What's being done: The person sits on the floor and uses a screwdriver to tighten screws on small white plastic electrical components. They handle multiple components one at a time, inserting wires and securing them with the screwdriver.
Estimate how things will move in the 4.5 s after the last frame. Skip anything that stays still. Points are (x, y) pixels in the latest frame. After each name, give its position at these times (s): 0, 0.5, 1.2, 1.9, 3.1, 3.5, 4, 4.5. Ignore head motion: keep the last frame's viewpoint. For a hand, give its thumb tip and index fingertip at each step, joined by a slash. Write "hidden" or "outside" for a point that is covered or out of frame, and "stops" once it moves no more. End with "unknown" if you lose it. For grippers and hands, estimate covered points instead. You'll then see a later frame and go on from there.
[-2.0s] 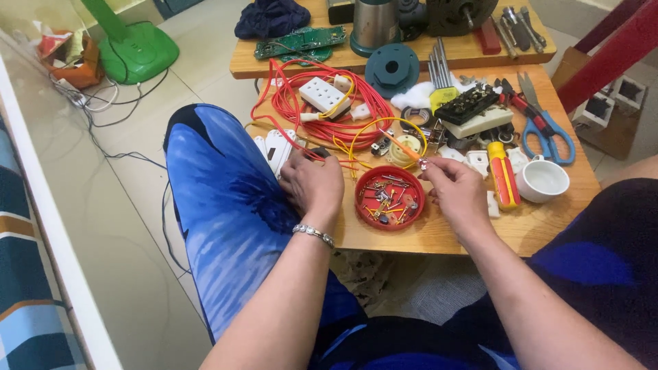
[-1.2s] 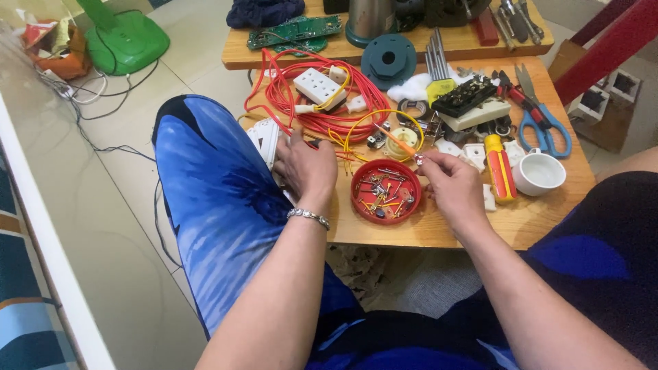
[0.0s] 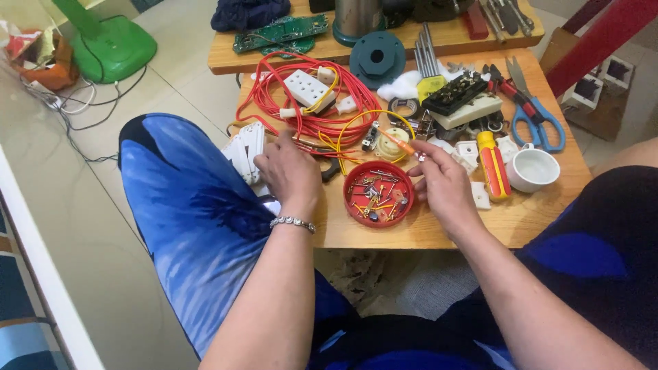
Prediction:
orange-handled screwdriver: (402, 145) (394, 164) (403, 150) (409, 138) (407, 145) (403, 152) (400, 156) (433, 139)
white plug with red cord: (295, 141) (318, 141) (353, 141) (361, 139) (333, 145) (361, 167) (382, 162) (405, 153)
left hand: (299, 153)/(294, 135) (301, 144)/(290, 122) (340, 133)/(343, 129) (349, 131)/(355, 121) (323, 114)/(333, 116) (358, 127)/(375, 135) (373, 132)/(392, 123) (308, 110)/(300, 126)
right hand: (423, 162)/(412, 147) (395, 182)/(402, 162) (399, 162)/(399, 166) (411, 154)/(410, 147) (407, 161)/(406, 162) (390, 159)/(386, 160) (393, 162)/(387, 162) (416, 144)/(417, 148)

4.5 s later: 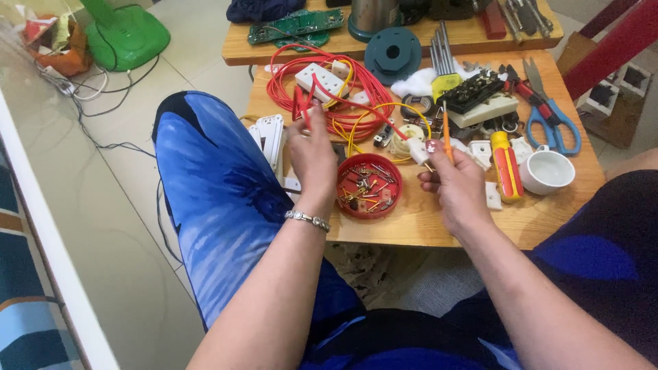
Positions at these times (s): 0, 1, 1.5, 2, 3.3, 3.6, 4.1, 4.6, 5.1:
orange-handled screwdriver: (446, 137) (449, 136) (450, 138) (431, 139) (420, 151) (422, 151) (416, 156) (433, 145) (425, 150)
white plug with red cord: (417, 150) (417, 153) (417, 153) (399, 152) (391, 159) (391, 162) (385, 152) (403, 153) (386, 154)
left hand: (322, 105)/(312, 121) (320, 154)/(283, 109) (306, 156)/(300, 148) (319, 143)/(312, 113) (356, 142)/(356, 143) (388, 147)/(376, 152) (372, 129)/(365, 146) (407, 142)/(395, 128) (389, 167)/(390, 147)
right hand: (428, 142)/(429, 146) (429, 144)/(428, 150) (432, 146)/(429, 152) (411, 149)/(409, 158) (398, 161)/(403, 152) (398, 159)/(401, 147) (396, 166)/(400, 149) (411, 149)/(411, 148) (403, 155)/(402, 147)

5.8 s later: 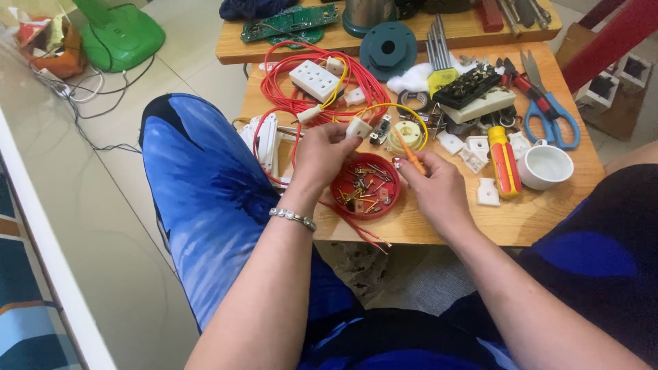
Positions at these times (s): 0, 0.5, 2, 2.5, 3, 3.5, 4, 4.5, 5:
orange-handled screwdriver: (409, 154) (400, 174) (385, 157) (383, 157) (397, 171) (399, 174) (398, 174) (398, 180) (399, 181)
white plug with red cord: (358, 128) (353, 118) (358, 131) (363, 135) (365, 136) (368, 139) (373, 144) (375, 152) (374, 153)
left hand: (358, 143)/(355, 131) (356, 126)/(348, 125) (366, 150)/(358, 135) (367, 152)/(363, 134) (368, 153)/(365, 135) (368, 156)/(368, 138) (368, 158)/(372, 145) (369, 163)/(373, 152) (366, 166)/(373, 155)
right hand: (399, 166)/(402, 160) (388, 182)/(395, 175) (393, 175)/(385, 161) (398, 170)/(386, 162) (403, 166)/(399, 174) (402, 167)/(390, 174) (407, 170)/(408, 183) (405, 176)/(407, 187) (402, 179)/(402, 187)

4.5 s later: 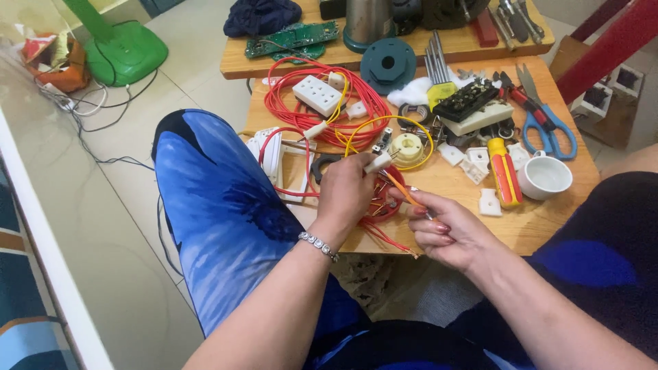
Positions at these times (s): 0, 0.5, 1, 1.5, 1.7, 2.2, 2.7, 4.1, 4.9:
orange-handled screwdriver: (403, 191) (404, 192) (397, 188) (391, 188) (389, 181) (392, 182) (402, 186) (389, 177) (410, 162)
white plug with red cord: (379, 162) (378, 164) (377, 166) (373, 170) (371, 164) (372, 160) (370, 162) (365, 159) (362, 149)
left hand: (374, 174)/(378, 162) (370, 177)/(377, 165) (369, 177)/(375, 168) (368, 182)/(373, 173) (366, 177)/(369, 167) (366, 176)/(367, 162) (364, 175)/(368, 163) (362, 174)/(362, 161) (365, 164)/(356, 152)
right hand: (409, 188)/(411, 198) (407, 190)/(406, 198) (406, 190)/(394, 195) (400, 201)/(395, 193) (403, 194)/(393, 190) (405, 195)/(395, 185) (403, 200)/(399, 181) (407, 194)/(402, 180) (409, 173)/(411, 165)

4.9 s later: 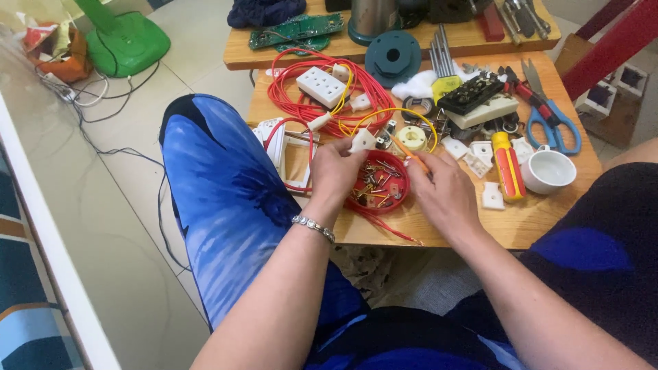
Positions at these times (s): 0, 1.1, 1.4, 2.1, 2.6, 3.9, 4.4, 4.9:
orange-handled screwdriver: (410, 154) (387, 164) stops
right hand: (408, 165)/(411, 158) (403, 175)/(394, 171) (405, 176)/(398, 170) (401, 178)/(403, 166) (402, 179)/(403, 166) (409, 176)/(401, 167) (404, 182)/(409, 171) (406, 179)/(402, 169)

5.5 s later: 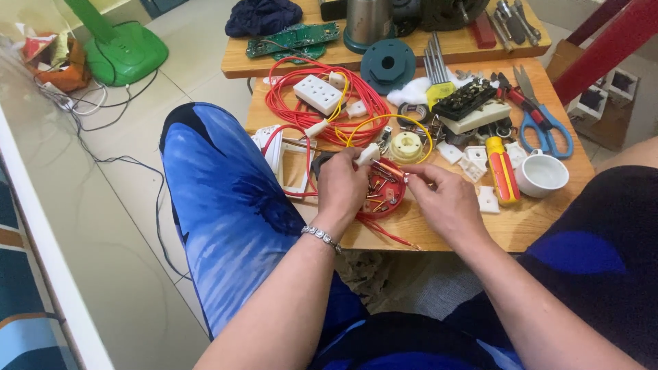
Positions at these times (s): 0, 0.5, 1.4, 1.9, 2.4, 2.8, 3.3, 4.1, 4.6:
orange-handled screwdriver: (392, 171) (400, 176) (398, 174) (401, 172) (403, 156) (390, 166) (404, 175) (420, 155) (422, 151)
white plug with red cord: (368, 154) (369, 154) (370, 153) (370, 154) (367, 153) (367, 151) (357, 143) (364, 147) (370, 149)
round red dish of screws: (381, 190) (381, 190) (381, 190) (381, 190) (381, 190) (381, 190) (375, 187) (390, 175) (389, 182)
left hand: (366, 170)/(364, 155) (366, 169)/(365, 155) (369, 167)/(367, 153) (369, 167)/(366, 155) (370, 164)/(366, 151) (370, 163)/(365, 147) (363, 156)/(353, 141) (370, 164)/(364, 148) (372, 163)/(368, 142)
right hand: (410, 181)/(404, 170) (407, 187)/(403, 171) (406, 183)/(401, 173) (408, 183)/(401, 166) (414, 172)/(414, 166) (402, 181)/(401, 174) (389, 190)/(402, 189) (418, 174)/(418, 174) (414, 160)/(418, 160)

